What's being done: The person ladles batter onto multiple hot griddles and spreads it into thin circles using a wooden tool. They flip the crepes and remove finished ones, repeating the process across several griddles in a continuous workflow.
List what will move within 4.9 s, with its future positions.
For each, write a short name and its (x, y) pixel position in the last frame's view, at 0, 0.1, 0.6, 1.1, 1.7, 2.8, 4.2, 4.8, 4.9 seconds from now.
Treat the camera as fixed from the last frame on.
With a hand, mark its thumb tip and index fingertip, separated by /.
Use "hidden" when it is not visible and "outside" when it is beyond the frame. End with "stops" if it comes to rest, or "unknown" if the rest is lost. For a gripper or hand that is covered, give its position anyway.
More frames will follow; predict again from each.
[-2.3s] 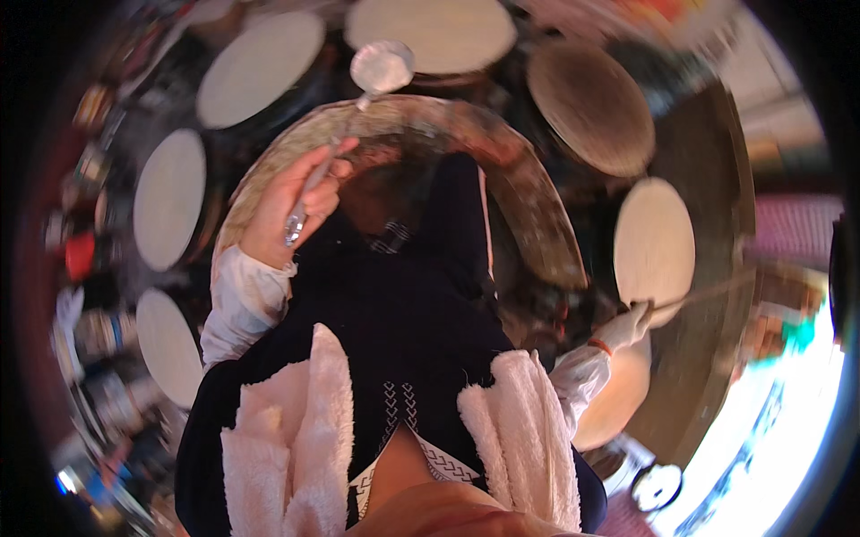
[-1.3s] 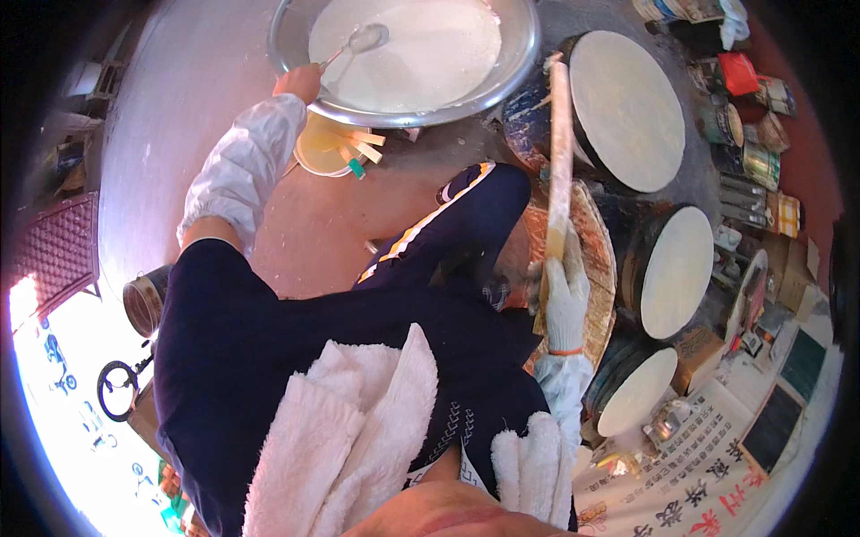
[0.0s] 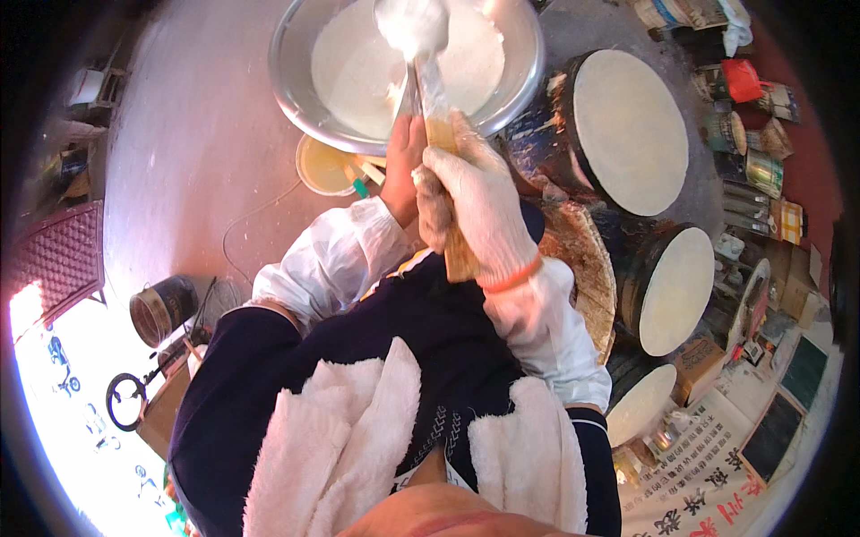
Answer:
metal ladle: (411, 64) (422, 20) (483, 90) (596, 214) (692, 388) (689, 337) (561, 267) stops
long wooden spreader: (438, 134) (470, 111) (546, 137) (637, 290) (646, 443) (669, 405) (671, 390) (676, 375) (668, 400)
left hand: (410, 115)/(430, 115) (423, 77)/(435, 76) (452, 93)/(472, 110) (535, 229)/(550, 231) (688, 388)/(679, 391) (657, 350)/(649, 342) (524, 272)/(524, 268) stops
right hand: (431, 157)/(430, 128) (455, 136)/(481, 83) (536, 219)/(550, 191) (592, 327)/(610, 306) (615, 440)/(625, 441) (656, 397)/(660, 397) (647, 398)/(651, 399) (649, 395)/(654, 393) (647, 410)/(650, 412)

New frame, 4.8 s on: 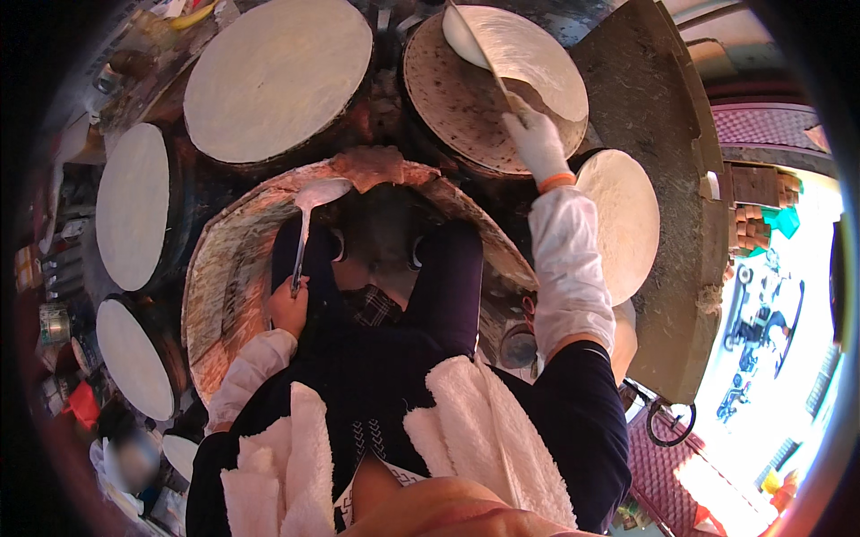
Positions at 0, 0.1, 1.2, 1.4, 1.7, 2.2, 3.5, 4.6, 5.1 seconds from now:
metal ladle: (304, 231) (304, 231) (284, 244) (294, 239) (297, 236) (298, 237) (309, 204) (299, 211) (311, 211)
long wooden spreader: (486, 60) (534, 74) (517, 125) (492, 112) (473, 115) (429, 97) (456, 163) (542, 134) (542, 109)
left hand: (303, 285)/(302, 277) (302, 286)/(302, 279) (290, 300)/(290, 294) (295, 294)/(295, 288) (298, 291)/(298, 283) (299, 291)/(300, 286) (304, 264)/(304, 259) stops
right hand: (506, 115)/(512, 99) (539, 114)/(548, 104) (530, 162)/(534, 145) (519, 173)/(513, 174) (460, 162)/(467, 142) (413, 135)/(419, 122) (471, 224)/(478, 203) (529, 173)/(544, 160) (527, 131)/(533, 126)

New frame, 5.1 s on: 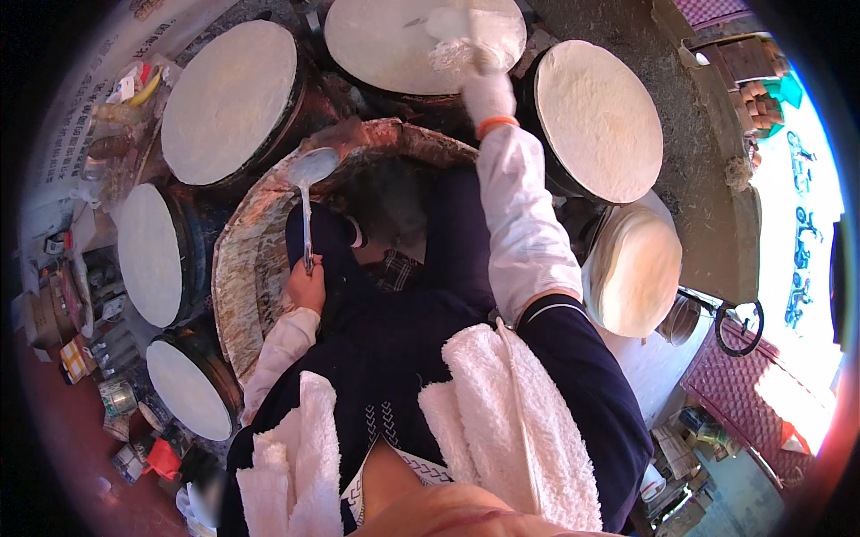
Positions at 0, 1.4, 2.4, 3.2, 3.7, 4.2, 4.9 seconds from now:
metal ladle: (306, 211) (328, 60) (293, 126) (370, 115) (405, 135) (429, 137) (508, 132)
long wooden spreader: (477, 40) (464, 45) (394, 90) (540, 52) (613, 222) (631, 335) (651, 291)
thin round crepe: (598, 121) (598, 121) (598, 121) (612, 131) (684, 213) (633, 265) (658, 275)
left hand: (315, 263)/(315, 259) (339, 68)/(344, 79) (283, 143)/(310, 135) (334, 145)/(370, 138) (374, 158)/(407, 153) (394, 158)/(423, 156) (495, 135)/(517, 146)
right hand: (470, 65)/(477, 59) (468, 108)/(474, 91) (425, 132)/(430, 121) (535, 83)/(556, 89) (710, 273)/(705, 272) (602, 308)/(593, 308) (602, 305)/(616, 301)

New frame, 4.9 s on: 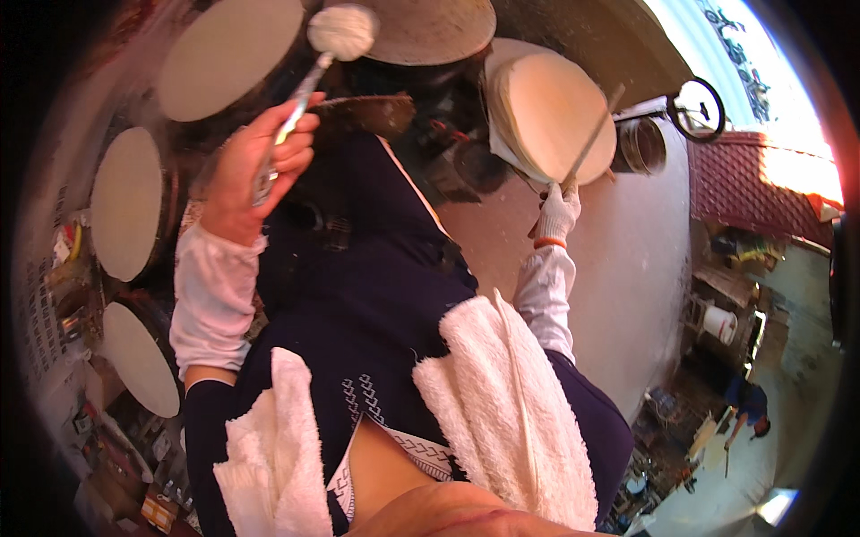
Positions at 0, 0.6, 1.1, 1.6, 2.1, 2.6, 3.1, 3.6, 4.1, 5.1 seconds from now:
metal ladle: (304, 94) (432, 9) outside (220, 190) (246, 222) (241, 231) (228, 257) (230, 252) (233, 249) (241, 239)
long wooden spreader: (591, 140) (487, 87) (461, 31) (493, 56) (457, 19) (414, 4) (420, 9) (394, 12) (396, 5) (363, 79)
left hand: (291, 105)/(325, 97) (422, 40)/(422, 30) outside (260, 231)/(264, 228) (276, 265)/(277, 257) (273, 268)/(275, 264) (261, 289)/(263, 285) (265, 288)/(267, 284) (268, 286)/(268, 280) (274, 274)/(276, 270)
right hand: (552, 181)/(564, 171) (484, 99)/(488, 83) (438, 73)/(438, 64) (486, 109)/(498, 96) (459, 56)/(462, 48) (418, 36)/(423, 26) (438, 41)/(438, 30) (437, 48)/(433, 34) (432, 28)/(432, 22) (353, 117)/(355, 111)

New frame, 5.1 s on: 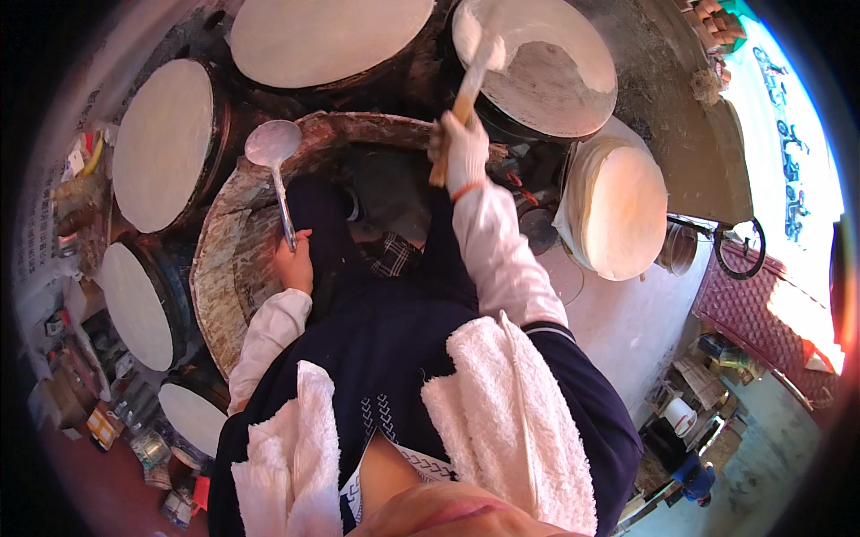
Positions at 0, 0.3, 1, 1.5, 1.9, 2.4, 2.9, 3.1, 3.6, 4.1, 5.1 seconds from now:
metal ladle: (279, 188) (287, 189) (293, 176) (287, 164) (289, 158) (287, 155) (281, 168) (277, 166) (274, 165) (334, 124) (474, 61)
long wooden spreader: (472, 83) (466, 65) (494, 105) (545, 126) (574, 122) (597, 103) (613, 84) (564, 90) (554, 92) (564, 103) (503, 63)
left hand: (301, 235)/(305, 232) (308, 237)/(311, 233) (312, 229)/(315, 225) (303, 216)/(306, 211) (305, 212)/(308, 208) (303, 209)/(307, 205) (299, 220)/(303, 217) (295, 218)/(299, 214) (292, 218)/(295, 217) (326, 191)/(346, 186) (476, 78)/(478, 90)
right hand: (446, 116)/(450, 110) (451, 86)/(459, 70) (484, 127)/(473, 129) (540, 161)/(535, 151) (568, 181)/(567, 165) (586, 144)/(598, 132) (598, 112)/(603, 104) (549, 125)/(561, 112) (533, 132)/(549, 116) (544, 138)/(561, 122) (485, 119)/(491, 104)

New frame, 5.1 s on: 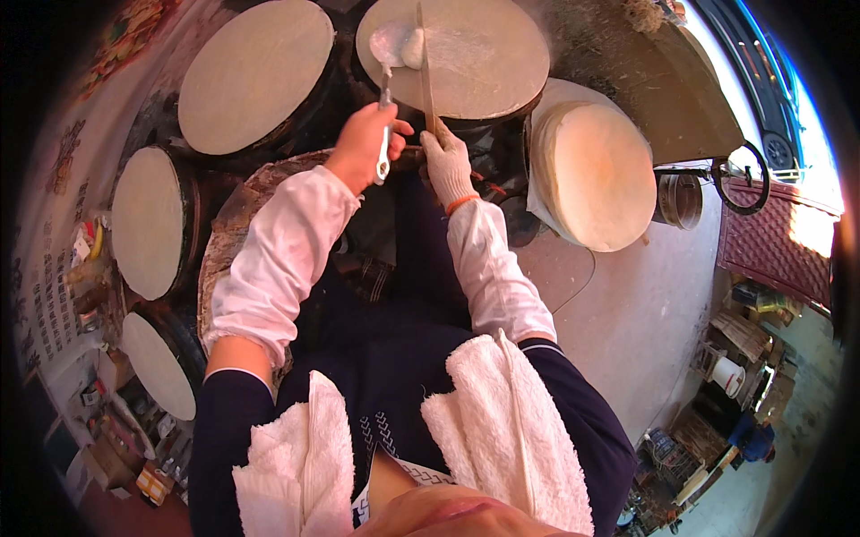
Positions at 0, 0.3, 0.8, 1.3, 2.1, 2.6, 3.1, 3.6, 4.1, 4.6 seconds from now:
metal ladle: (386, 89) (363, 88) (307, 115) (278, 149) (262, 183) (234, 293) (196, 360) (130, 354) (140, 372) (162, 395)
long wooden spreader: (426, 78) (486, 85) (474, 128) (539, 66) (432, 89) (281, 162) (183, 252) (194, 232) (202, 259) hidden
thin round crepe: (148, 223) (148, 223) (148, 223) (148, 223) (148, 223) (148, 223) (148, 223) (154, 218) (159, 225) (152, 197)
left hand: (392, 104)/(401, 115) (357, 94)/(376, 98) (288, 137)/(320, 125) (263, 189)/(290, 171) (252, 226)/(276, 206) (237, 309)/(251, 292) (207, 377)/(214, 356) (138, 378)/(141, 358) (145, 395)/(151, 375) (174, 412)/(173, 391)
right hand: (425, 138)/(430, 120) (471, 105)/(484, 90) (479, 198)/(493, 173) (539, 104)/(547, 98) (464, 151)/(462, 121) (345, 235)/(338, 212) (230, 268)/(232, 265) (228, 227)/(215, 195) (235, 213)/(222, 208) (166, 158)/(166, 142)

